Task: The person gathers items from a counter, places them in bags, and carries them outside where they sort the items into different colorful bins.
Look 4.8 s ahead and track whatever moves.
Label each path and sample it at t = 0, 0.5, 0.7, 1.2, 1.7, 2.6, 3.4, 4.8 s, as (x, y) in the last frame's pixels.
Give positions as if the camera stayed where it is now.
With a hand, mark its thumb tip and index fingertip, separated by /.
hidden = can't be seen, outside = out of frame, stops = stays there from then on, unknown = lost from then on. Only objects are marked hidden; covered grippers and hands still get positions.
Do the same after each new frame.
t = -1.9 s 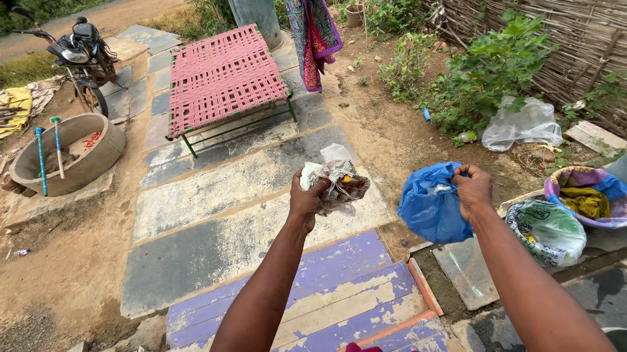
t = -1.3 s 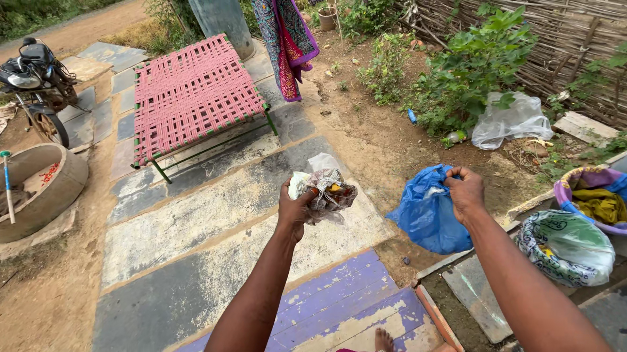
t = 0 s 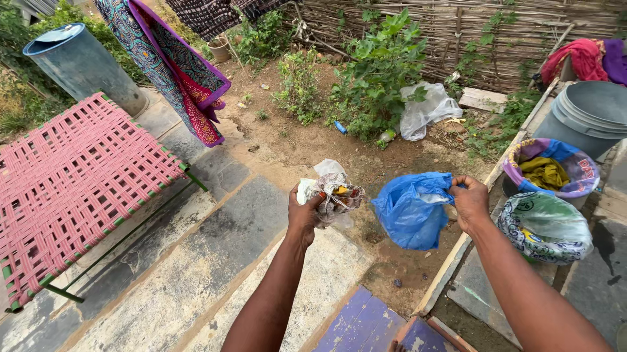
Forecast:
blue plastic bag: (411, 210) (438, 193) (432, 198) (439, 238) (463, 208) (571, 186) (577, 163) (598, 176)
bunch of crumpled wrappers: (331, 195) (369, 171) (382, 175) (359, 187) (400, 156) (507, 119) (532, 109) (586, 138)
left hand: (322, 195)/(303, 183) (363, 168)/(347, 155) (375, 175)/(363, 159) (351, 187)/(344, 176) (396, 152)/(387, 138) (499, 118)/(495, 104) (525, 104)/(523, 95) (588, 129)/(597, 126)
right hand: (446, 187)/(449, 181) (467, 175)/(470, 170) (466, 186)/(470, 183) (465, 224)/(468, 221) (501, 201)/(504, 198) (616, 189)/(624, 186) (619, 173)/(626, 169) outside

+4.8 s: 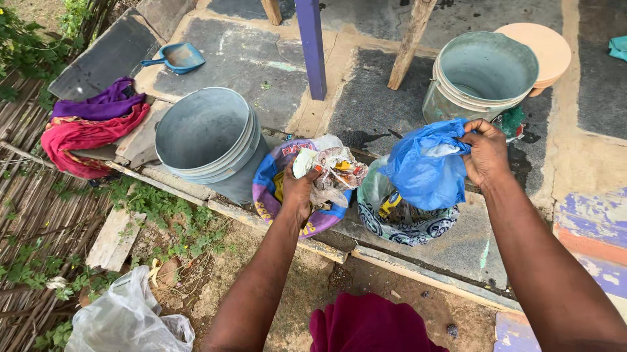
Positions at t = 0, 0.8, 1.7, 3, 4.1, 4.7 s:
blue plastic bag: (428, 166) (422, 185) (406, 208) (388, 216) stops
bunch of crumpled wrappers: (331, 172) (363, 180) (371, 188) (408, 188) (396, 191) (396, 191)
mustard yellow cloth: (280, 184) (280, 184) (280, 184) (280, 184) (306, 187) (306, 188)
left hand: (319, 171)/(300, 158) (356, 177)/(339, 169) (363, 185)/(344, 177) (342, 162)/(352, 160) (296, 176)/(291, 171) (294, 176)/(291, 175)
right hand: (459, 138)/(465, 131) (468, 166)/(474, 155) (408, 186)/(410, 179) (390, 212)/(389, 199) (333, 167)/(335, 161) (314, 191)/(320, 170)

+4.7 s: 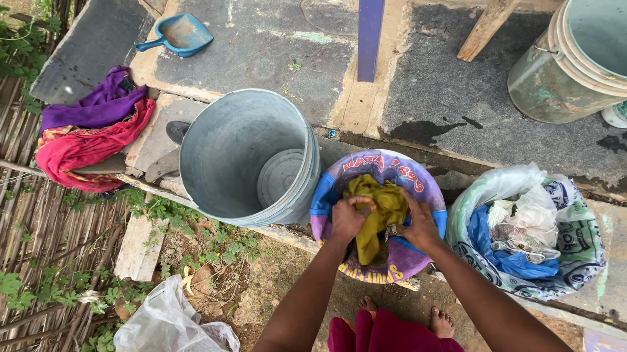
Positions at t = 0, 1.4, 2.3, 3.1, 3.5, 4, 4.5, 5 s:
mustard yellow cloth: (377, 210) (336, 184) (338, 201) (336, 199) (348, 199) (372, 215) (396, 221) (396, 221)
white and yellow plastic scraps: hidden (371, 216) (384, 195) (380, 210) (402, 183) (552, 171) (522, 222) (534, 222)
left hand: (373, 208)/(368, 204) (336, 204)/(349, 170) (344, 228)/(337, 198) (348, 223)/(341, 192) (364, 225)/(356, 189) (416, 222)/(411, 201) (521, 275)/(529, 226) (516, 265)/(505, 222)
right hand: (399, 224)/(405, 195) (379, 192)/(377, 186) (355, 238)/(358, 202) (385, 225)/(379, 217) (407, 199)/(406, 189) (542, 203)/(552, 193) (513, 262)/(501, 240) (538, 266)/(534, 224)

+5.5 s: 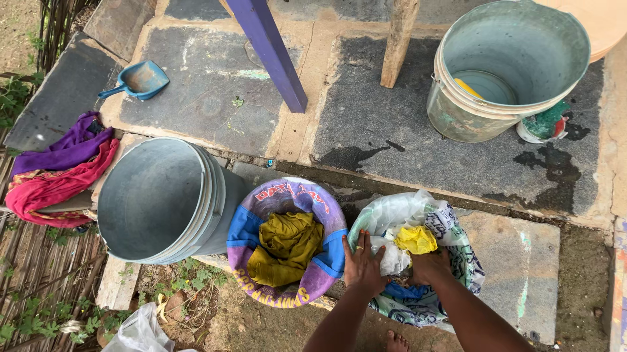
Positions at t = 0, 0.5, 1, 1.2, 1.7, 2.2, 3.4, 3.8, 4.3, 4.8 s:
left hand: (388, 281)/(382, 244) (386, 278)/(378, 246) (388, 275)/(381, 233) (390, 276)/(384, 228) (414, 259)/(421, 252) (474, 263)/(467, 262) outside outside unknown
right hand: (409, 290)/(410, 244) (436, 258)/(430, 253) (459, 254)/(456, 230) (445, 259)/(452, 235) (523, 259)/(516, 248) (624, 324)/(623, 302) outside unknown

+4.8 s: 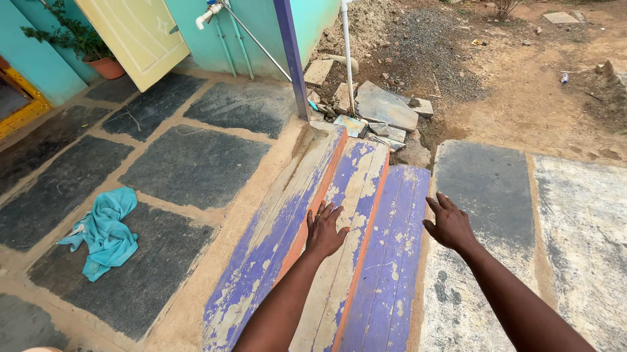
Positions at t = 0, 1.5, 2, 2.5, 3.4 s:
left hand: (345, 230)/(338, 207) (224, 155)/(207, 146) (147, 136)/(128, 126) (100, 134)/(80, 126) (15, 71)/outside
right hand: (424, 223)/(427, 198) (264, 134)/(253, 121) (191, 113)/(176, 101) (146, 97)/(130, 86) (64, 55)/(50, 46)

